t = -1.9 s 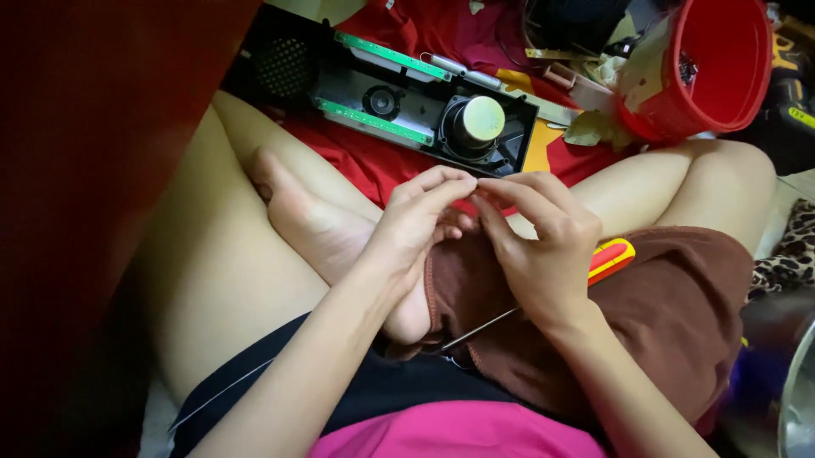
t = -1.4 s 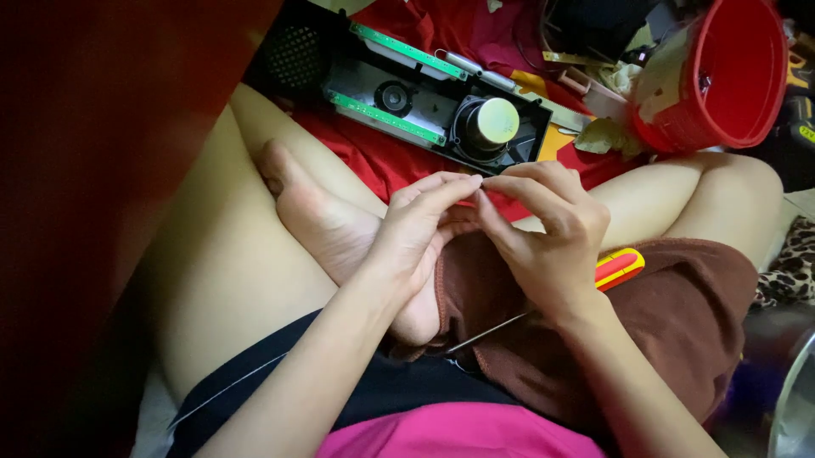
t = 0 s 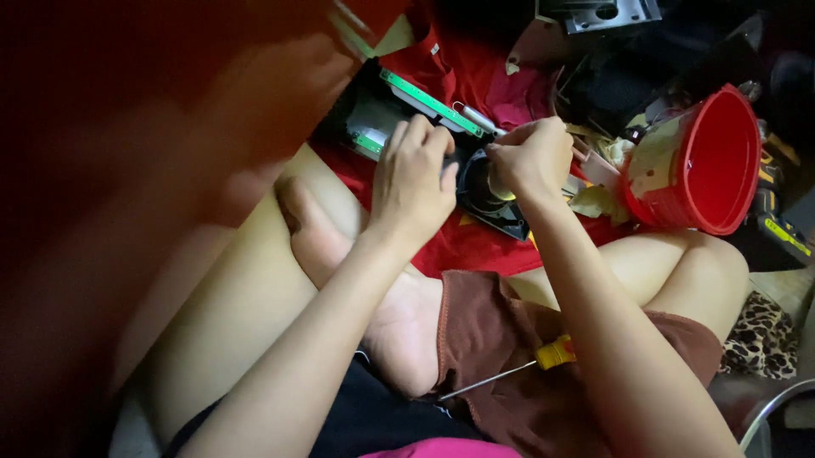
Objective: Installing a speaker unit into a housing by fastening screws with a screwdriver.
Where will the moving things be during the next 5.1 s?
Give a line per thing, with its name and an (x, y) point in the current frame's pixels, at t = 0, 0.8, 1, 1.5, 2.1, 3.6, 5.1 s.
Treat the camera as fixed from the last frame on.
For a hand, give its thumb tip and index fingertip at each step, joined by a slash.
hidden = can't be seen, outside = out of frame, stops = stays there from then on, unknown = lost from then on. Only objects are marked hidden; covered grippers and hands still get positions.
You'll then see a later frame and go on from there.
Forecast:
left hand: (453, 170)/(447, 154) (450, 176)/(443, 169) (450, 178)/(442, 172) (450, 177)/(442, 173) (448, 177)/(441, 173) (446, 174)/(441, 172) (600, 414)/(575, 367)
right hand: (496, 150)/(499, 142) (492, 154)/(492, 146) (492, 154)/(498, 143) (488, 150)/(506, 143) (488, 151)/(492, 151) (488, 152)/(489, 147) (609, 262)/(603, 273)

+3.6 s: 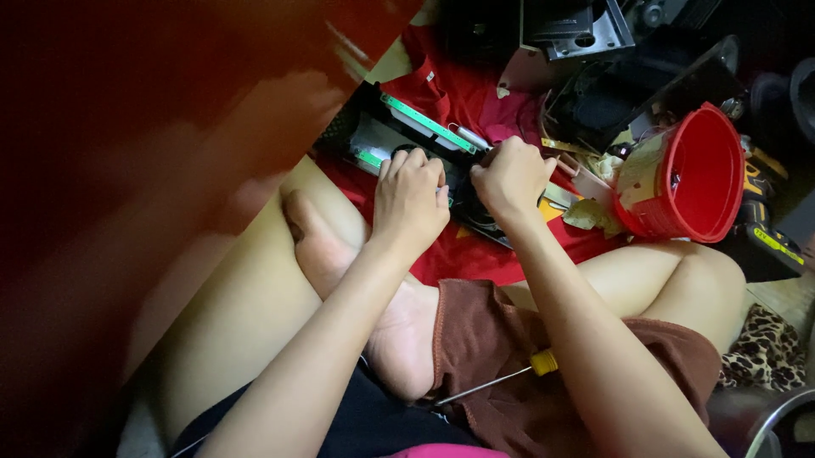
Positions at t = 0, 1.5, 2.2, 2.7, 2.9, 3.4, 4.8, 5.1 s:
yellow and red screwdriver: (541, 363) (541, 363) (545, 310) (678, 237) (654, 201) (579, 176) (540, 139) (561, 142)
left hand: (443, 189)/(438, 187) (596, 416)/(570, 370) (580, 307)/(579, 332) (475, 197)/(474, 184) (452, 175)/(462, 139) (472, 232)/(462, 143) (463, 226)/(456, 144) (464, 230)/(458, 146)
right hand: (483, 169)/(484, 164) (600, 268)/(596, 280) (612, 295)/(585, 288) (748, 215)/(757, 231) (712, 184)/(711, 194) (596, 148)/(614, 157) (545, 105)/(569, 111) (573, 107)/(595, 119)

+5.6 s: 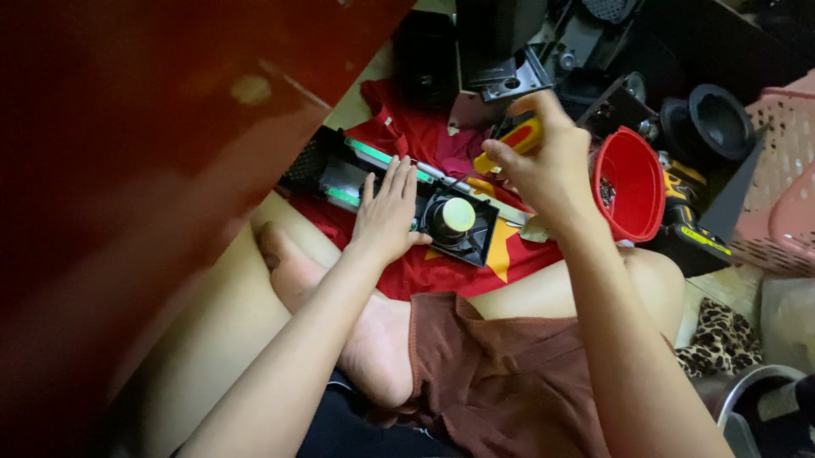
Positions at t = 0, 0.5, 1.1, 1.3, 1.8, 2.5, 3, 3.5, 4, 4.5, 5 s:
yellow and red screwdriver: (490, 159) (485, 162) (484, 169) (485, 167) (484, 165) (477, 164) (476, 167) (478, 171) (478, 164) (475, 172) (481, 176)
left hand: (427, 240)/(412, 168) (425, 241)/(412, 168) (424, 240)/(411, 166) (424, 239)/(411, 167) (425, 238)/(412, 167) (424, 239)/(410, 167) (423, 240)/(410, 166) (425, 244)/(408, 169) (450, 205)/(428, 152) (456, 230)/(441, 169) (457, 230)/(439, 175)
right hand: (487, 148)/(514, 106) (486, 164)/(517, 132) (486, 175)/(503, 136) (490, 163)/(519, 138) (491, 152)/(511, 130) (487, 159)/(503, 138) (483, 157)/(512, 142) (479, 151)/(511, 149) (501, 162)/(500, 138) (472, 168)/(493, 158) (493, 176)/(499, 156)

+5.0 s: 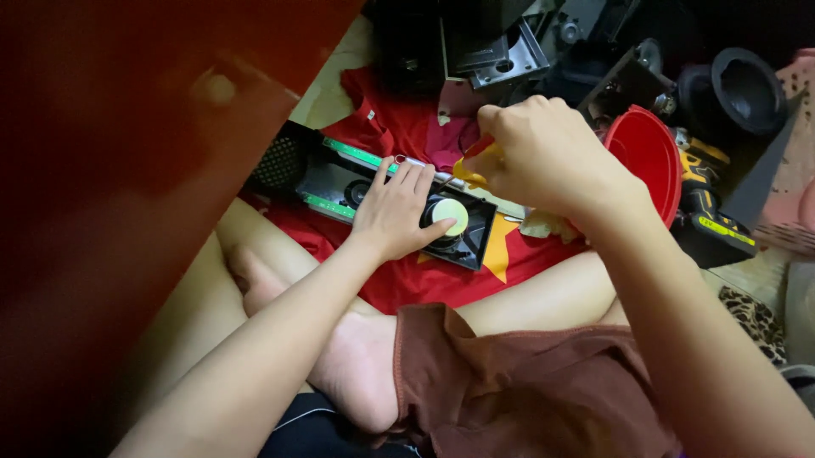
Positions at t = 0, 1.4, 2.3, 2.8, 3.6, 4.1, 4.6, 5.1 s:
right hand: (483, 166)/(490, 143) (467, 166)/(484, 152) (467, 161)/(493, 147) (493, 186)/(478, 150) (481, 174)/(478, 150) (459, 163)/(484, 151) (491, 179)/(485, 149) (462, 155)/(493, 146)

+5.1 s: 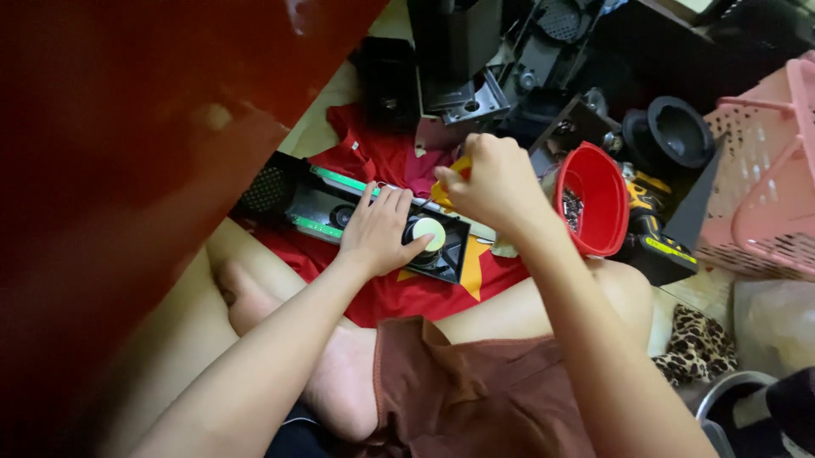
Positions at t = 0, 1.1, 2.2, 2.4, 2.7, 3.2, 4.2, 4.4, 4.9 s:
yellow and red screwdriver: (444, 190) (574, 269) (465, 261) (456, 258) (450, 254) (445, 251) (428, 254) (426, 249) (447, 249)
left hand: (430, 237)/(409, 193) (439, 262)/(418, 228) (389, 267)/(390, 243) (388, 268)/(392, 242) (389, 269)/(390, 244) (391, 269)/(384, 243) (390, 248)/(387, 241) (374, 250)/(386, 244) (378, 250)/(389, 244)
right hand: (443, 177)/(470, 169) (633, 267)/(610, 293) (487, 263)/(503, 259) (476, 263)/(492, 256) (469, 257)/(487, 251) (460, 256)/(480, 250) (435, 274)/(433, 234) (432, 258)/(445, 238) (454, 260)/(461, 238)

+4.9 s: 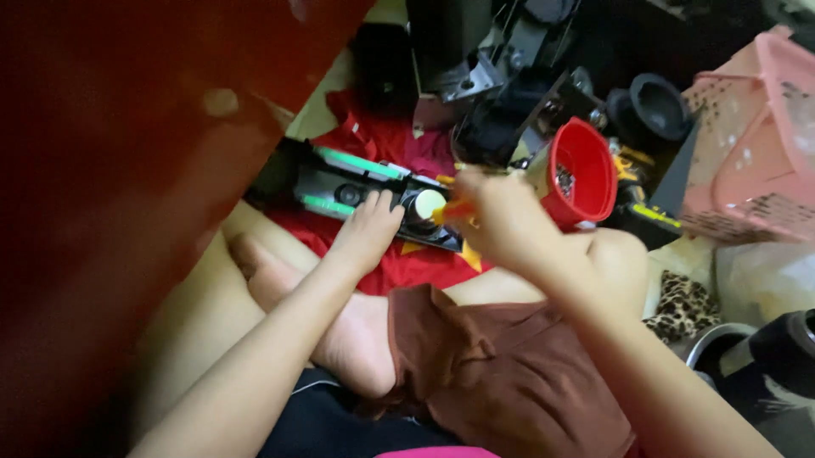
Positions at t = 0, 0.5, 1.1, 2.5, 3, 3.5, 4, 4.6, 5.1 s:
yellow and red screwdriver: (446, 214) (429, 220) (418, 220) (428, 221) (469, 240) (450, 234) (425, 217) (404, 208) (413, 209)
left hand: (377, 225)/(387, 219) (371, 230)/(389, 219) (368, 234)/(388, 217) (391, 230)/(389, 219) (388, 235)/(394, 220) (392, 235)/(397, 220) (393, 237)/(396, 224) (411, 229)/(409, 207) (420, 213)/(419, 212)
right hand: (454, 224)/(459, 203) (422, 212)/(455, 216) (425, 230)/(445, 216) (428, 221)/(458, 226) (482, 242)/(505, 243) (456, 236)/(471, 226) (414, 211)/(447, 219) (412, 217)/(411, 203) (429, 209)/(399, 210)

